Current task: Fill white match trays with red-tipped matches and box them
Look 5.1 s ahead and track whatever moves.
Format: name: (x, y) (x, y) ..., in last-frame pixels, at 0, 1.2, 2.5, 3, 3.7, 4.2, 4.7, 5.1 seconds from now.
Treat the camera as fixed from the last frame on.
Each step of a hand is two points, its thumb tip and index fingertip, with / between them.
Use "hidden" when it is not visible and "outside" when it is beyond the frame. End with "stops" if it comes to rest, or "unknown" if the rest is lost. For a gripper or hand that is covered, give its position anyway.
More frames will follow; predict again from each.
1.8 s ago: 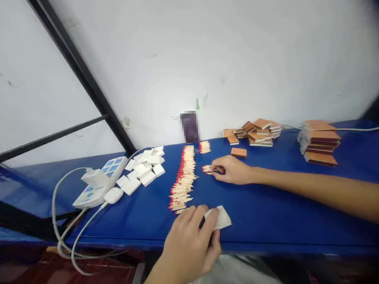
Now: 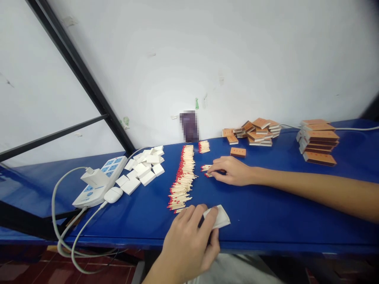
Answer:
right hand: (212, 174)/(209, 177) (213, 173)/(217, 177) (214, 170)/(215, 174) (213, 171)/(211, 174) (214, 171)/(218, 176) (216, 165)/(213, 164) (213, 165)/(214, 167) (211, 168)/(206, 169)

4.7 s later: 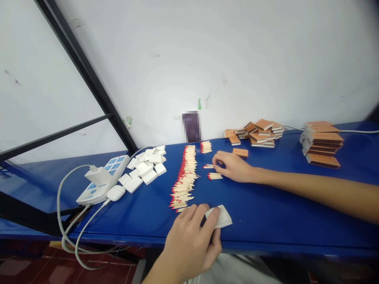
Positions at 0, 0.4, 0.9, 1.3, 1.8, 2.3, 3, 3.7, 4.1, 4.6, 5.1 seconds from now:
small bundle of red-tipped matches: (215, 176) (215, 176) (215, 176) (215, 176) (215, 176) (214, 175) (214, 175) (215, 175) (215, 175) (218, 185) (222, 189)
right hand: (215, 165)/(216, 167) (213, 169)/(208, 169) (214, 169)/(208, 170) (214, 170)/(213, 174) (215, 170)/(216, 175) (215, 170)/(213, 174) (215, 177)/(212, 175) (217, 182)/(214, 174) (215, 180)/(214, 175) (220, 190)/(219, 187) (227, 196)/(225, 191)

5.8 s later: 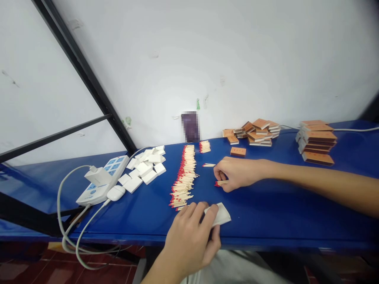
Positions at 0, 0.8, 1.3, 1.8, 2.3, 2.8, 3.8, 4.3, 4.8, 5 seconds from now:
right hand: (227, 189)/(225, 184) (226, 187)/(224, 185) (225, 191)/(221, 189) (224, 189)/(221, 188) (225, 188)/(223, 189) (222, 187)/(221, 191) (220, 191)/(223, 192) (224, 188)/(226, 191) (226, 190)/(224, 191) (228, 192)/(223, 192)

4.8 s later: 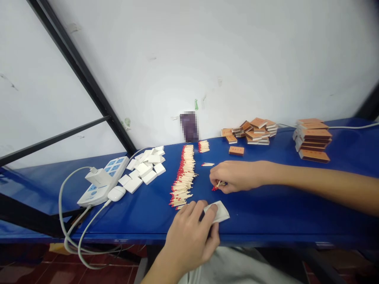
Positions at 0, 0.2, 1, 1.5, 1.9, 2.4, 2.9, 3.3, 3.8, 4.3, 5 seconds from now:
small bundle of red-tipped matches: (218, 185) (219, 186) (219, 187) (218, 186) (218, 203) (216, 212) (215, 214) (218, 214) stops
left hand: (213, 224)/(218, 209) (213, 224)/(218, 209) (213, 224)/(219, 208) (214, 224)/(219, 206) (214, 221)/(210, 198) (214, 221)/(212, 210) (212, 219)/(216, 207) stops
right hand: (225, 189)/(223, 190) (227, 190)/(221, 191) (226, 190)/(222, 191) (225, 191)/(221, 190) (226, 211)/(218, 207) (223, 214)/(223, 217) (225, 215)/(231, 218) (230, 214)/(227, 215) (227, 209)/(230, 212) (224, 215)/(224, 213) (222, 205)/(226, 206)

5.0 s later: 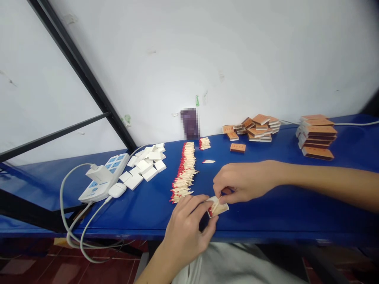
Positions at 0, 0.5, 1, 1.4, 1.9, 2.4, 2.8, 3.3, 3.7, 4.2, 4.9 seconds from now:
right hand: (223, 203)/(227, 204) (225, 208)/(226, 209) (226, 210)/(229, 214) (218, 180)/(223, 183) (212, 165)/(204, 162) (212, 166)/(206, 166) (212, 165)/(206, 165) (205, 147)/(200, 143) (201, 137)/(203, 141) (203, 144)/(204, 149) (212, 159)/(202, 155)

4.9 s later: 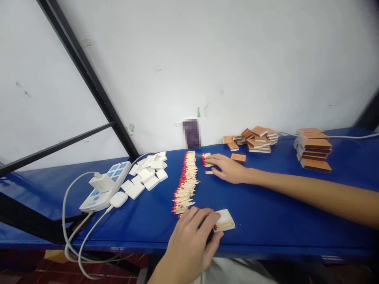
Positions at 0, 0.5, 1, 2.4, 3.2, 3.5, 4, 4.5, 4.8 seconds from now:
right hand: (214, 169)/(204, 164) (213, 168)/(206, 169) (211, 174)/(204, 172) (212, 170)/(206, 171) (212, 170)/(205, 169) (213, 171)/(204, 169) (212, 175)/(206, 172) (213, 175)/(208, 175) (214, 173)/(211, 175)

